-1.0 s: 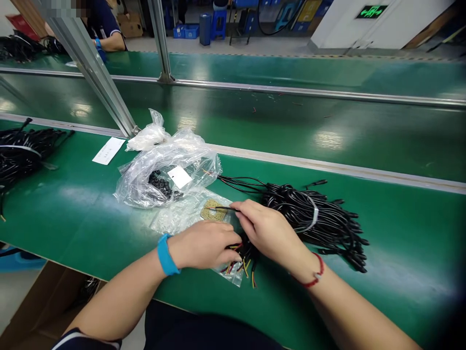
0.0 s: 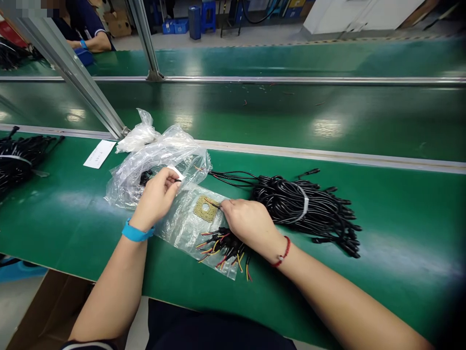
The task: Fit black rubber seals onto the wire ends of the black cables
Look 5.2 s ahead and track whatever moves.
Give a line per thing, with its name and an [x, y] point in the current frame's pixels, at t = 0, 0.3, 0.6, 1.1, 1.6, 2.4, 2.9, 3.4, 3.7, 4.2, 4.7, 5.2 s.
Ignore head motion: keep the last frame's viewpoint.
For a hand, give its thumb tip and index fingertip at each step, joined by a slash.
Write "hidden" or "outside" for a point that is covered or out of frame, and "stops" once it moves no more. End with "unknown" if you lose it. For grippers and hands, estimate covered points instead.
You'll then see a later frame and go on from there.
black cable with coloured wire ends: [217, 205] [216, 206] [237, 199] [235, 204] [231, 209] [233, 208] [230, 212] [230, 211] [233, 212] [236, 220] stops
small black rubber seal: [178, 181] [195, 187] [208, 195] [212, 199] [210, 198] [211, 202] [215, 208] [221, 209] [224, 210] [231, 219] [229, 213] [231, 216]
left hand: [179, 184]/[180, 180] [196, 191]/[200, 185] [208, 196]/[209, 190] [211, 203]/[213, 195] [212, 201]/[214, 195] [213, 205]/[218, 200] [216, 211]/[217, 204] [222, 204]/[225, 207] [226, 212]/[223, 209] [227, 223]/[228, 218] [228, 217]/[231, 211] [229, 220]/[232, 217]
right hand: [230, 209]/[228, 214] [225, 206]/[226, 211] [249, 204]/[242, 207] [246, 207]/[241, 212] [243, 212]/[242, 221] [245, 212]/[243, 220] [241, 215]/[238, 220] [237, 216]/[236, 222] [243, 215]/[238, 218] [246, 218]/[243, 229] [241, 215]/[236, 220] [242, 218]/[238, 227]

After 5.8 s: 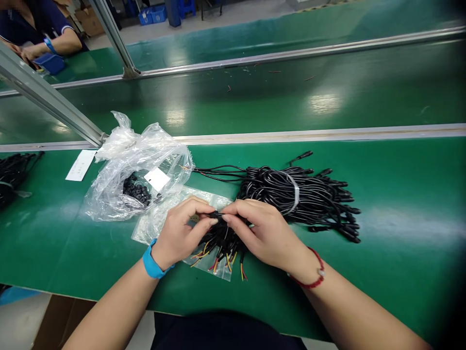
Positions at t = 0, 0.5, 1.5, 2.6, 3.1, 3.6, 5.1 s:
black cable with coloured wire ends: [221, 215] [220, 217] [231, 241] hidden hidden hidden hidden
small black rubber seal: [215, 215] [214, 216] [226, 242] hidden hidden hidden hidden
black cable with coloured wire ends: hidden hidden hidden [203, 203] [205, 203] [213, 205] [218, 218]
small black rubber seal: hidden hidden hidden [159, 193] [172, 188] [185, 195] [207, 215]
left hand: [213, 218]/[214, 213] [212, 222]/[212, 206] [227, 247]/[226, 242] [159, 197]/[161, 196] [170, 192]/[173, 188] [187, 199]/[190, 191] [210, 220]/[206, 214]
right hand: [227, 215]/[223, 220] [224, 216]/[220, 221] [232, 236]/[233, 242] [219, 212]/[206, 206] [219, 207]/[213, 210] [223, 209]/[216, 208] [224, 220]/[220, 224]

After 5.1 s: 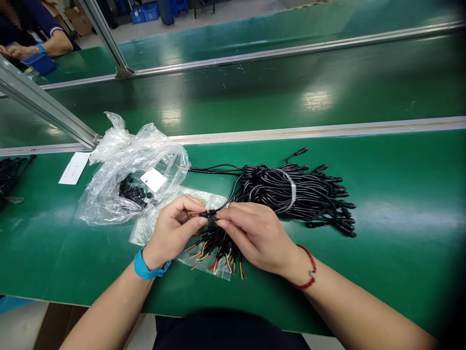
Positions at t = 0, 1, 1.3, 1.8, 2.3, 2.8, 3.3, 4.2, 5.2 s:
black cable with coloured wire ends: [216, 218] [219, 221] [216, 214] [220, 217] [220, 223] [221, 214] [220, 218] [225, 227] hidden
small black rubber seal: [205, 215] [214, 220] [210, 215] [210, 217] [217, 222] [213, 214] [217, 218] [220, 228] hidden
left hand: [208, 221]/[204, 214] [213, 227]/[212, 222] [213, 221]/[211, 213] [212, 221]/[207, 215] [217, 226]/[217, 226] [209, 220]/[209, 213] [217, 222]/[216, 221] [220, 233]/[222, 232] [147, 197]/[153, 195]
right hand: [222, 220]/[219, 225] [225, 221]/[223, 232] [219, 216]/[217, 223] [226, 218]/[218, 219] [227, 222]/[226, 233] [224, 217]/[218, 218] [225, 217]/[222, 225] [228, 227]/[226, 234] [209, 202]/[207, 204]

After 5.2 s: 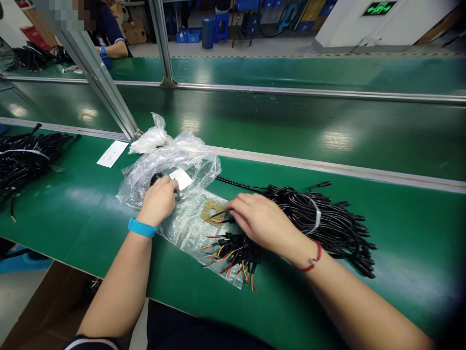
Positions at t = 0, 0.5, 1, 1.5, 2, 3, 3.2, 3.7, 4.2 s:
black cable with coloured wire ends: [222, 211] [228, 212] [225, 208] [246, 203] [250, 208] [245, 211] [243, 213] [242, 216] [245, 221]
small black rubber seal: hidden [189, 183] [201, 191] [217, 197] [228, 206] [226, 205] [226, 204] [234, 215] [241, 221]
left hand: [173, 193]/[178, 192] [189, 187]/[195, 182] [204, 194]/[206, 193] [218, 199]/[221, 191] [228, 209]/[228, 205] [226, 206]/[227, 203] [226, 205]/[227, 202] [234, 212]/[234, 216] [241, 226]/[243, 226]
right hand: [236, 210]/[231, 211] [238, 217]/[234, 223] [232, 208]/[231, 210] [256, 205]/[252, 209] [259, 211]/[255, 215] [254, 214]/[252, 218] [253, 216]/[251, 219] [249, 218]/[246, 221] [247, 221]/[249, 229]

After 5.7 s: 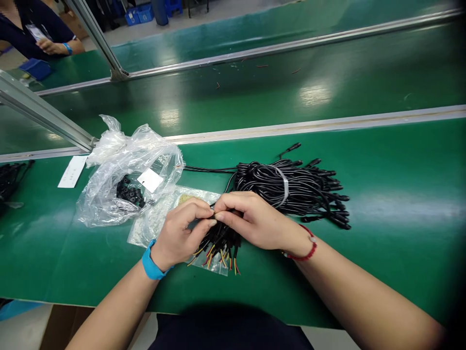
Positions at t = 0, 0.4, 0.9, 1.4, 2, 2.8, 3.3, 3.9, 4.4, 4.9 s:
small black rubber seal: [211, 214] [206, 210] [204, 207] [212, 211] hidden hidden hidden hidden hidden hidden
black cable with coloured wire ends: hidden hidden hidden hidden [209, 173] [191, 200] [200, 201] [200, 198] [216, 202] [215, 202]
small black rubber seal: hidden hidden hidden hidden hidden hidden [154, 190] [171, 190] [192, 199] [191, 201]
left hand: [211, 221]/[213, 220] [206, 217]/[206, 212] [207, 212]/[208, 208] [214, 215]/[215, 214] [144, 196]/[149, 192] [154, 205]/[156, 201] [158, 192]/[155, 191] [173, 193]/[175, 189] [192, 203]/[194, 194] [192, 206]/[195, 195]
right hand: [217, 213]/[220, 223] [218, 208]/[214, 212] [216, 207]/[212, 208] [220, 209]/[217, 215] [225, 192]/[217, 194] [205, 203]/[195, 194] [208, 203]/[208, 208] [205, 199]/[205, 202] [223, 202]/[217, 203] [221, 202]/[217, 202]

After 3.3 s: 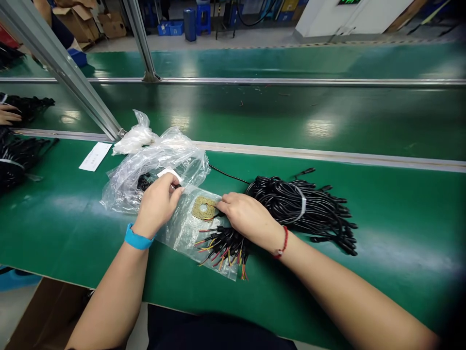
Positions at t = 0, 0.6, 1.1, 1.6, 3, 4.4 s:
black cable with coloured wire ends: [216, 205] [222, 202] [241, 207] [239, 206] stops
small black rubber seal: [178, 186] [196, 188] [216, 201] [216, 202] [218, 207] [230, 207]
left hand: [181, 189]/[179, 187] [198, 192]/[200, 188] [216, 204]/[218, 196] [217, 206]/[221, 197] [216, 209]/[226, 204] [232, 212]/[235, 203]
right hand: [225, 208]/[224, 213] [227, 203]/[225, 206] [249, 208]/[241, 208] [246, 208]/[240, 208] [247, 214]/[239, 216] [242, 210]/[235, 211]

